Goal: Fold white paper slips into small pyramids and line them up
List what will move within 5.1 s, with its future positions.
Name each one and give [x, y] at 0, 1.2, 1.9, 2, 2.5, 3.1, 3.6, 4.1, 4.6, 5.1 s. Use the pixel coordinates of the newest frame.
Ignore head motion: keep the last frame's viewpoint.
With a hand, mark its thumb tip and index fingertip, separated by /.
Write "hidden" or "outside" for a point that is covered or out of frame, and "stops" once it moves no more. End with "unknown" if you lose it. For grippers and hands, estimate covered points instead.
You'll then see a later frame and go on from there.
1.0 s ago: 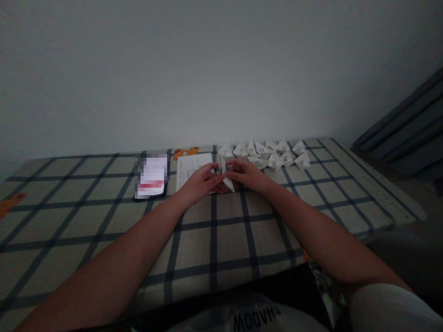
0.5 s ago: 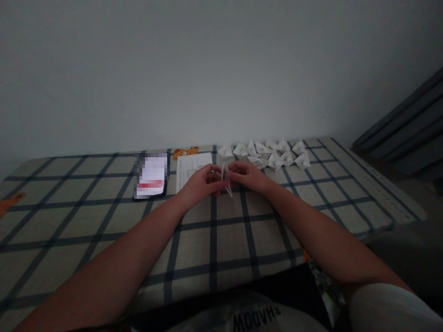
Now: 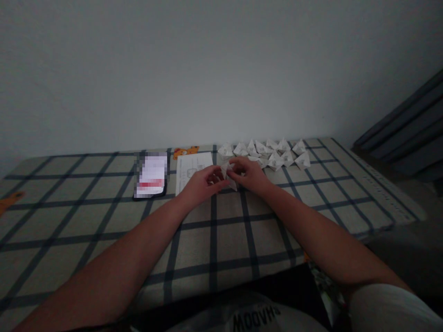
folded white paper pyramid: [228, 176] [222, 178] [222, 180] [223, 180] [223, 181] [223, 181] [222, 178] [220, 175] [218, 172] [214, 170]
left hand: [228, 182]/[225, 174] [220, 178]/[221, 176] [220, 180]/[224, 169] [221, 181]/[224, 167] [220, 180]/[224, 168] [220, 178]/[223, 169] [218, 178]/[221, 166] [213, 177]/[217, 164] [214, 174]/[217, 164] [215, 171]/[213, 162]
right hand: [228, 173]/[228, 165] [224, 174]/[227, 180] [226, 179]/[230, 181] [227, 179]/[226, 181] [228, 177]/[224, 180] [226, 174]/[229, 180] [228, 175]/[228, 181] [225, 172]/[227, 169] [225, 177]/[222, 174] [226, 170]/[227, 170]

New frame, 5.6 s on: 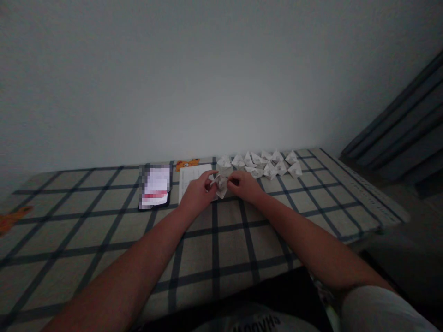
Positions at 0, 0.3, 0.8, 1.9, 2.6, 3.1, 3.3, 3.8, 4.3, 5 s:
folded white paper pyramid: [221, 184] [214, 180] [227, 174] hidden [238, 174] stops
printed white paper slip: [193, 177] [193, 177] [193, 177] [206, 189] [209, 186] [209, 186] [210, 184] [214, 190] [215, 173] [241, 147]
stack of white paper slips: [195, 183] [195, 183] [195, 183] [203, 190] [203, 191] [207, 194] [209, 196] [211, 198] [211, 198] [201, 192]
left hand: [217, 185]/[219, 173] [211, 183]/[211, 171] [208, 174]/[206, 166] [209, 182]/[210, 177] [211, 178]/[214, 170] [217, 199]/[224, 194] [220, 194]/[218, 196] [212, 190]/[203, 185] [213, 190]/[204, 186] [210, 188]/[192, 177]
right hand: [229, 183]/[230, 187] [224, 184]/[225, 179] [230, 185]/[232, 183] [229, 190]/[234, 185] [216, 205]/[217, 202] [220, 192]/[219, 190] [227, 180]/[224, 176] [224, 184]/[228, 185] [235, 171]/[237, 174] [264, 154]/[263, 157]

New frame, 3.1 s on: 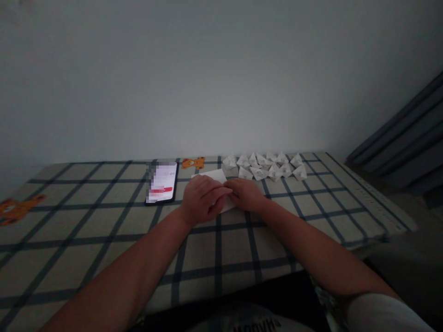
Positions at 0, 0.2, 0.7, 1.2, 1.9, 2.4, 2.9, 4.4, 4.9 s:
printed white paper slip: [215, 184] [216, 183] [219, 188] [221, 172] [248, 147] [211, 175] [224, 179] [229, 184] [229, 185]
stack of white paper slips: [214, 191] [215, 194] [216, 196] [216, 196] [207, 190] [202, 181] stops
left hand: [222, 197]/[230, 193] [225, 193]/[222, 195] [216, 189]/[208, 183] [217, 188]/[208, 184] [214, 186]/[197, 175] [218, 180]/[220, 175] [220, 183]/[225, 183] [219, 174]/[219, 176] [219, 175]/[217, 180]
right hand: [225, 191]/[223, 189] [232, 179]/[229, 175] [229, 183]/[232, 184] [240, 171]/[241, 174] [270, 155]/[269, 158] [233, 191]/[229, 188] [236, 177]/[235, 179] [237, 174]/[235, 174] [237, 173]/[235, 175]

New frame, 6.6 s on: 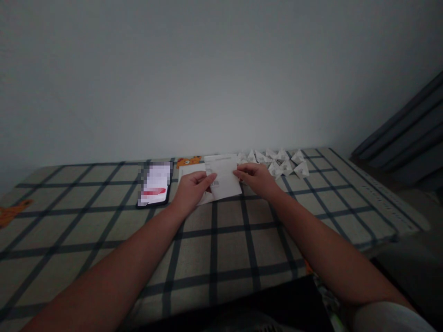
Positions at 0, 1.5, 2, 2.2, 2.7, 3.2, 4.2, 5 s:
printed white paper slip: [224, 177] [230, 165] [224, 172] [225, 175] [224, 181] [225, 184] [224, 186] [226, 191]
left hand: [217, 175]/[216, 183] [218, 181]/[222, 176] [216, 178]/[219, 176] [214, 178]/[218, 174] [212, 176]/[216, 173] [214, 177]/[218, 176] [210, 174]/[214, 167] [212, 174]/[215, 170]
right hand: [235, 173]/[235, 176] [240, 166]/[240, 169] [235, 172]/[236, 176] [235, 173]/[235, 177] [236, 173]/[233, 174] [236, 173]/[233, 172] [236, 176]/[232, 176] [236, 174]/[233, 176]

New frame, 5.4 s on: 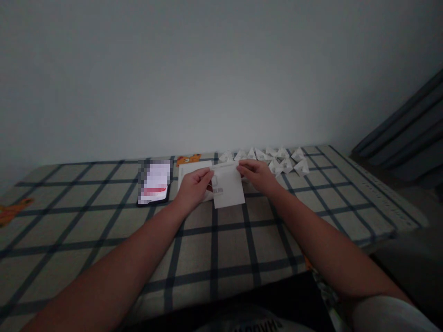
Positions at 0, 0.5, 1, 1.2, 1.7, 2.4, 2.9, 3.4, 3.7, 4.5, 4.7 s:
printed white paper slip: [227, 185] [228, 179] [227, 174] [227, 172] [229, 166] [231, 165] [225, 176] [225, 177] [226, 178] [221, 168] [226, 167]
left hand: [216, 173]/[218, 178] [217, 175]/[220, 180] [218, 176]/[221, 176] [216, 175]/[220, 170] [217, 178]/[223, 172] [220, 182]/[225, 176] [216, 176]/[218, 178] [213, 174]/[218, 172] [214, 172]/[217, 176] [213, 171]/[218, 168] [218, 174]/[223, 173]
right hand: [237, 169]/[235, 166] [239, 167]/[237, 167] [238, 167]/[238, 167] [237, 169]/[238, 170] [240, 165]/[241, 167] [241, 163]/[241, 165] [238, 171]/[236, 171] [238, 171]/[236, 172] [237, 172]/[235, 174] [235, 176]/[237, 176] [236, 169]/[241, 173]

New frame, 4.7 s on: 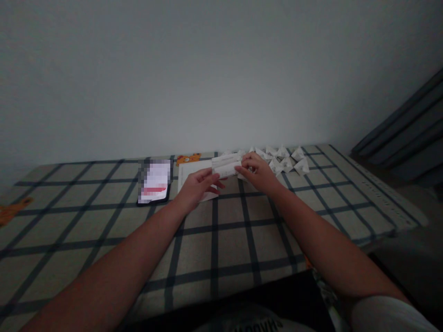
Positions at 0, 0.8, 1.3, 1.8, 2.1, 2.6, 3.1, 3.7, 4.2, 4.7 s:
printed white paper slip: [226, 166] [227, 176] [228, 180] [224, 167] [225, 168] [221, 167] [217, 170] [223, 178] stops
left hand: [218, 174]/[223, 172] [225, 184]/[223, 185] [225, 187]/[225, 187] [221, 178]/[223, 176] [223, 181]/[224, 184] [222, 180]/[221, 187] [217, 177]/[218, 178] [219, 177]/[219, 183] [222, 179]/[217, 189] [222, 180]/[216, 187]
right hand: [237, 168]/[241, 173] [237, 170]/[236, 163] [236, 171]/[232, 163] [233, 176]/[232, 175] [234, 173]/[237, 179] [231, 176]/[227, 176] [225, 180]/[220, 170] [230, 173]/[233, 182] stops

